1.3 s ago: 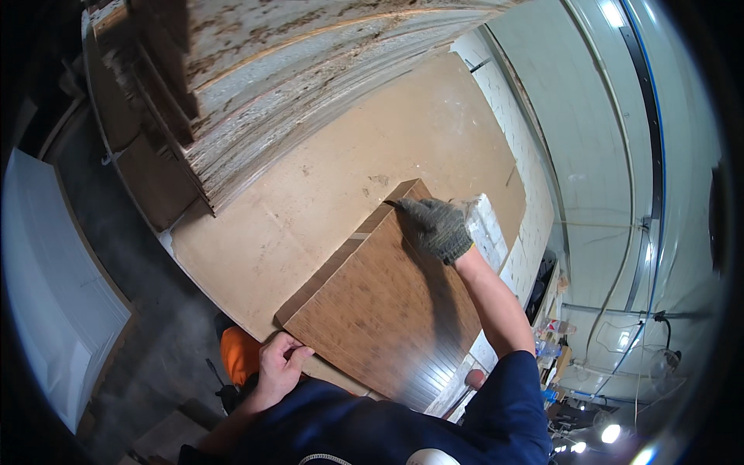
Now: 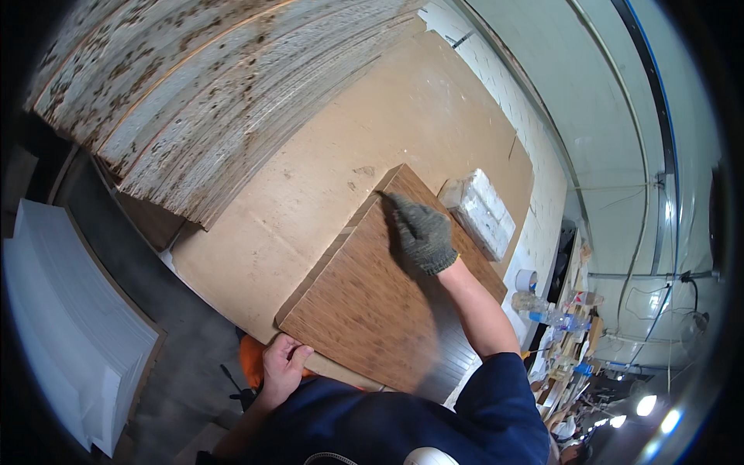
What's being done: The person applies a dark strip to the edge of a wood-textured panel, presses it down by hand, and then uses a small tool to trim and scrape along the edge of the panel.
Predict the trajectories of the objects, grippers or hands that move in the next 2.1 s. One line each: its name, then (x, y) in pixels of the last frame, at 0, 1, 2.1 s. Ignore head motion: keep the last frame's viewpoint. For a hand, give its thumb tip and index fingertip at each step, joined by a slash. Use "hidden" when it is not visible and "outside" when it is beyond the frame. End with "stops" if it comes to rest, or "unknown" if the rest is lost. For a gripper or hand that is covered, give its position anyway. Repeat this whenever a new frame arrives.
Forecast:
small dark scraper blade: (384, 194) (380, 235) (404, 198)
left hand: (308, 347)/(304, 346) (380, 156)/(375, 160) (381, 158)/(389, 164)
right hand: (399, 216)/(394, 200) (395, 254)/(390, 234) (414, 215)/(414, 204)

